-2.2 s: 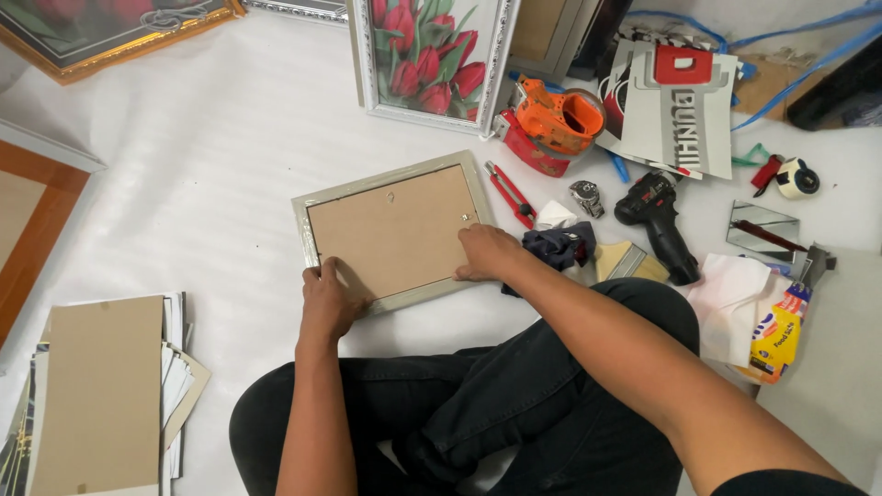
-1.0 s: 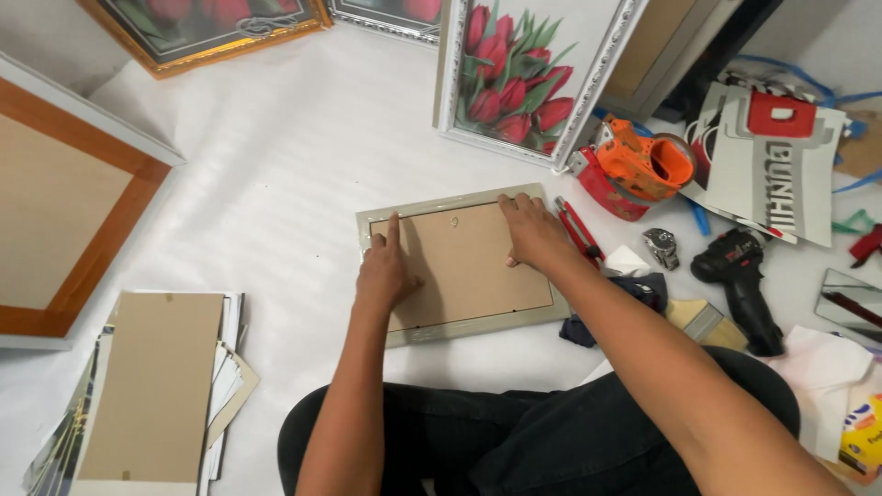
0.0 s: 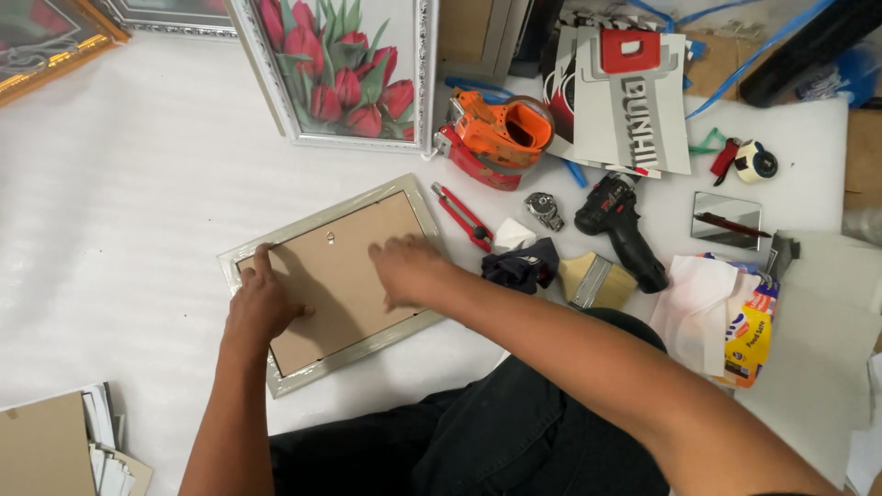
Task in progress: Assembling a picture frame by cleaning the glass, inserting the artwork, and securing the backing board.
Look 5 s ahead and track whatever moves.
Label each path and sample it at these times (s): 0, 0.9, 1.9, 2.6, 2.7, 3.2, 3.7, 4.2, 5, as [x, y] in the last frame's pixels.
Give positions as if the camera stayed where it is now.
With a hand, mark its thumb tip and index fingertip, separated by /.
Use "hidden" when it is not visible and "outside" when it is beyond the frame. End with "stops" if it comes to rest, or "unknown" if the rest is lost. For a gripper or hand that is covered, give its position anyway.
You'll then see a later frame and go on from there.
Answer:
grey picture frame with brown backing: [338, 282] [338, 280] [351, 278] [361, 306] [367, 308] [334, 191] [321, 64] [341, 43] [261, 160]
left hand: [303, 311]/[266, 248] [304, 326]/[262, 270] [273, 294]/[257, 312] [263, 302]/[271, 311] [267, 303]/[275, 312] [279, 273]/[277, 248] [259, 253]/[259, 235] [265, 255]/[266, 244] [96, 456]/[38, 479]
right hand: [393, 299]/[374, 253] [378, 335]/[395, 303] [424, 246]/[452, 213] [449, 290]/[441, 237] [455, 317]/[456, 246] [439, 182]/[417, 115] [385, 11]/outside outside [151, 408]/[155, 356]

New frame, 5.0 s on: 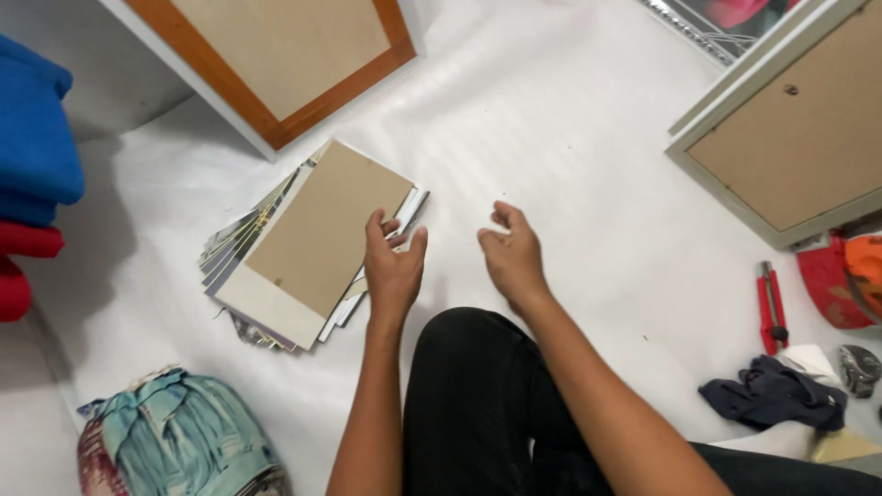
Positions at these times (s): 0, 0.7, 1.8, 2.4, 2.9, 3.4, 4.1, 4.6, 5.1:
grey picture frame with glass pane: hidden hidden [377, 242] [537, 248] [658, 273] [630, 271] [646, 272] [640, 271] [638, 275]
stack of prints and cardboard sheets: [320, 237] [316, 227] [301, 220] [283, 160] [386, 257] [385, 247] stops
red utility knife: [772, 309] [772, 309] [772, 309] [772, 309] [772, 309] [772, 309] [772, 309] [772, 309] [785, 328]
brown backing board with metal hangers: hidden hidden [373, 241] [537, 248] [657, 275] [630, 271] [646, 272] [640, 271] [638, 275]
left hand: [424, 233]/[380, 214] [354, 273]/[342, 243] [283, 267]/[291, 224] [259, 236]/[237, 202] [387, 314]/[406, 270] [591, 254]/[545, 219] [571, 261]/[528, 247] [573, 235]/[538, 230] [565, 239]/[539, 238]
right hand: [484, 237]/[500, 206] [394, 265]/[408, 251] [389, 232]/[397, 221] [638, 278]/[636, 268] [769, 339]/[758, 325] [726, 325]/[747, 328] [734, 332]/[755, 326] [825, 329]/[818, 333] [790, 328]/[820, 325]

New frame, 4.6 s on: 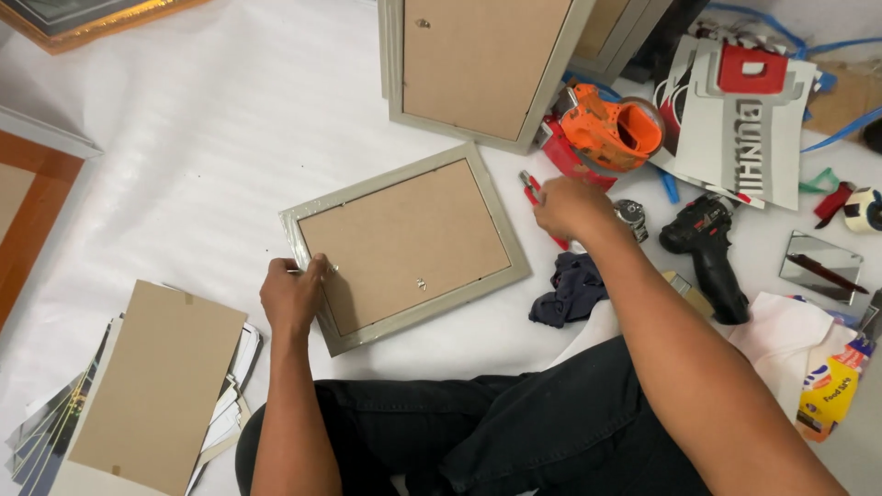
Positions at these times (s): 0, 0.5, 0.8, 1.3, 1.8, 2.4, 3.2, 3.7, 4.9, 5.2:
red utility knife: [543, 207] [542, 213] [511, 162] [507, 167] [512, 143] [522, 182] [497, 197] [523, 255] [338, 259] [356, 339]
left hand: [320, 260]/[295, 270] [319, 266]/[303, 275] [330, 266]/[313, 273] [335, 266]/[313, 270] [331, 273]/[308, 274] [325, 271]/[308, 268] [324, 271]/[308, 268] [325, 269]/[311, 270] [315, 279]/[318, 275] [316, 281]/[321, 279]
right hand: [544, 211]/[548, 212] [534, 218]/[556, 198] [512, 192]/[501, 171] [512, 173]/[508, 195] [519, 157]/[518, 150] [524, 203]/[519, 182] [506, 216]/[494, 183] [531, 280]/[520, 249] [330, 281]/[322, 254] [350, 371]/[347, 335]

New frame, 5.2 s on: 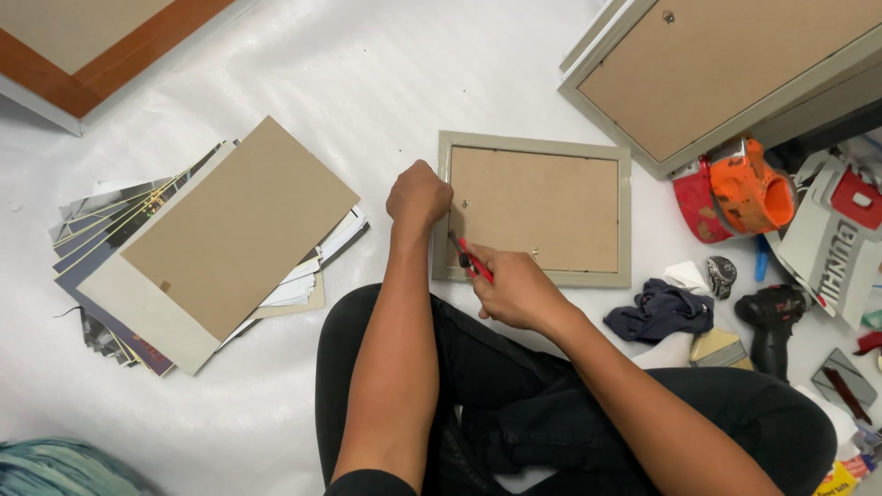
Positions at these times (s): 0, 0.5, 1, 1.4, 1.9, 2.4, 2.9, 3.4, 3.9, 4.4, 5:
red utility knife: [471, 259] [602, 222] [503, 259] [616, 265] [726, 246] [731, 237] [743, 246] [755, 256] [769, 266] stops
brown backing board with metal hangers: [533, 209] [538, 208] [542, 206] [550, 206] [559, 204] [558, 206] [551, 202] [556, 213] [557, 203] [562, 206] [590, 209]
left hand: [432, 191]/[432, 191] [459, 237]/[429, 198] [457, 235]/[429, 194] [463, 233]/[433, 192] [468, 229]/[430, 188] [473, 209]/[433, 188] [464, 190]/[420, 188] [457, 191]/[437, 189] [468, 186]/[459, 185] [471, 183]/[466, 180] [495, 178]/[488, 186]
right hand: [475, 283]/[467, 252] [635, 246]/[605, 214] [541, 263]/[501, 250] [650, 266]/[611, 256] [724, 235]/[716, 257] [706, 220]/[721, 203] [641, 225]/[628, 217] [629, 229]/[636, 230] [633, 247]/[635, 251] [634, 248]/[632, 258] [628, 250]/[630, 267]

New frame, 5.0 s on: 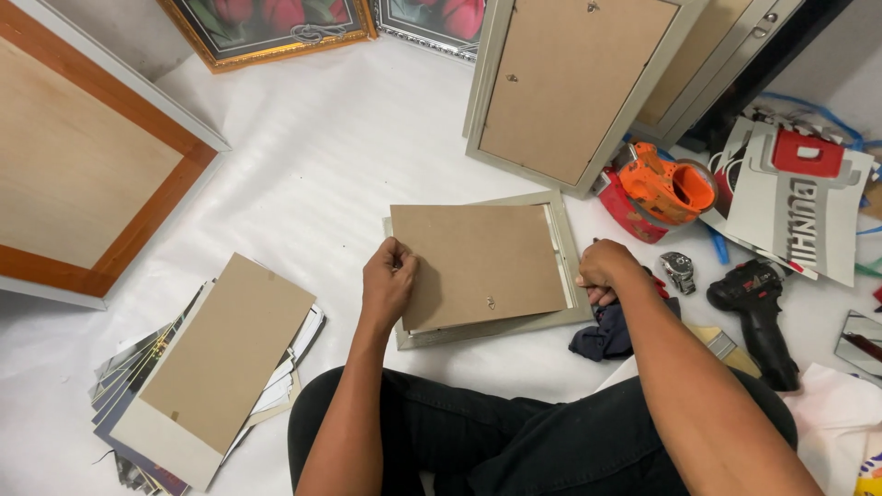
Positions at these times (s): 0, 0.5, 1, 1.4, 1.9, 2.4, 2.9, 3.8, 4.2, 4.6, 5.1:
grey picture frame with glass pane: [489, 270] [483, 269] [481, 266] [482, 273] [488, 281] [486, 293] [486, 293] [472, 293] [481, 299] [475, 300] [474, 300]
brown backing board with metal hangers: [478, 266] [332, 182] [342, 198] stops
clear plastic film: hidden [480, 268] [480, 268] [480, 268] [483, 283] [487, 271] [493, 182] [471, 197] stops
Dunhill printed sheet: hidden [487, 278] [487, 278] [487, 278] [487, 278] [487, 278] [487, 278] [487, 278] [480, 298] [463, 298] [470, 299]
left hand: [413, 261]/[410, 268] [299, 232]/[290, 247] [346, 231]/[297, 206] [413, 286]/[382, 282] [442, 340]/[428, 308] [440, 290]/[431, 287] [426, 159]/[417, 157] [427, 295]/[379, 293] [409, 295]/[372, 277] [394, 284]/[372, 251] [408, 279]/[378, 251]
right hand: [579, 281]/[589, 295] [575, 277]/[585, 291] [572, 280]/[576, 277] [568, 292]/[582, 295] [538, 322]/[549, 309] [544, 269]/[546, 276] [551, 197]/[561, 157] [557, 263]/[571, 271] [540, 278]/[549, 246] [527, 348]/[517, 254] [531, 335]/[515, 256]

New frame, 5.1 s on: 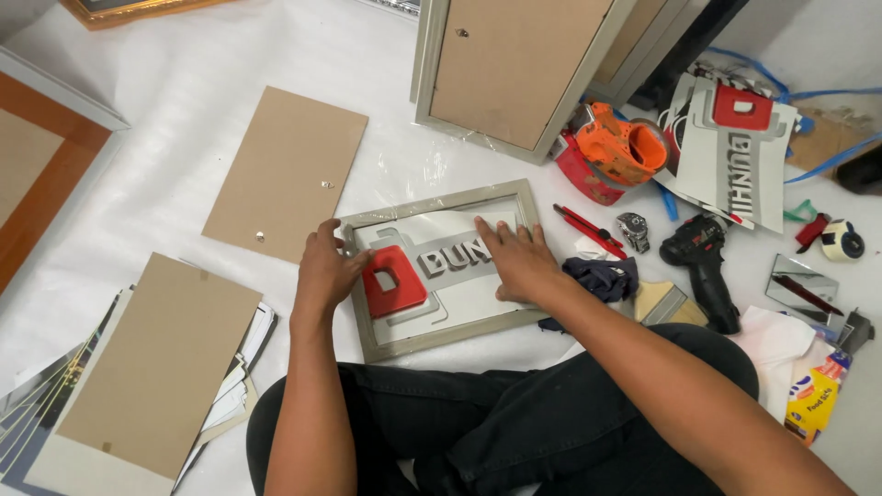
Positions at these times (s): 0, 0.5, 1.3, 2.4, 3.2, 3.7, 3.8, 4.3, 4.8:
Dunhill printed sheet: [444, 270] [454, 267] [452, 265] [553, 88] [767, 134] [739, 153] stops
left hand: [372, 254]/[335, 225] [379, 253]/[349, 236] [356, 253]/[343, 253] [360, 292]/[338, 280] [375, 287]/[336, 271] stops
right hand: [503, 299]/[482, 221] [513, 249]/[516, 242] [523, 231]/[527, 228] [656, 133]/[653, 121] [773, 194]/[752, 201] [787, 135]/[799, 145] [760, 111]/[779, 107] [587, 196]/[576, 184] [576, 206]/[566, 198]

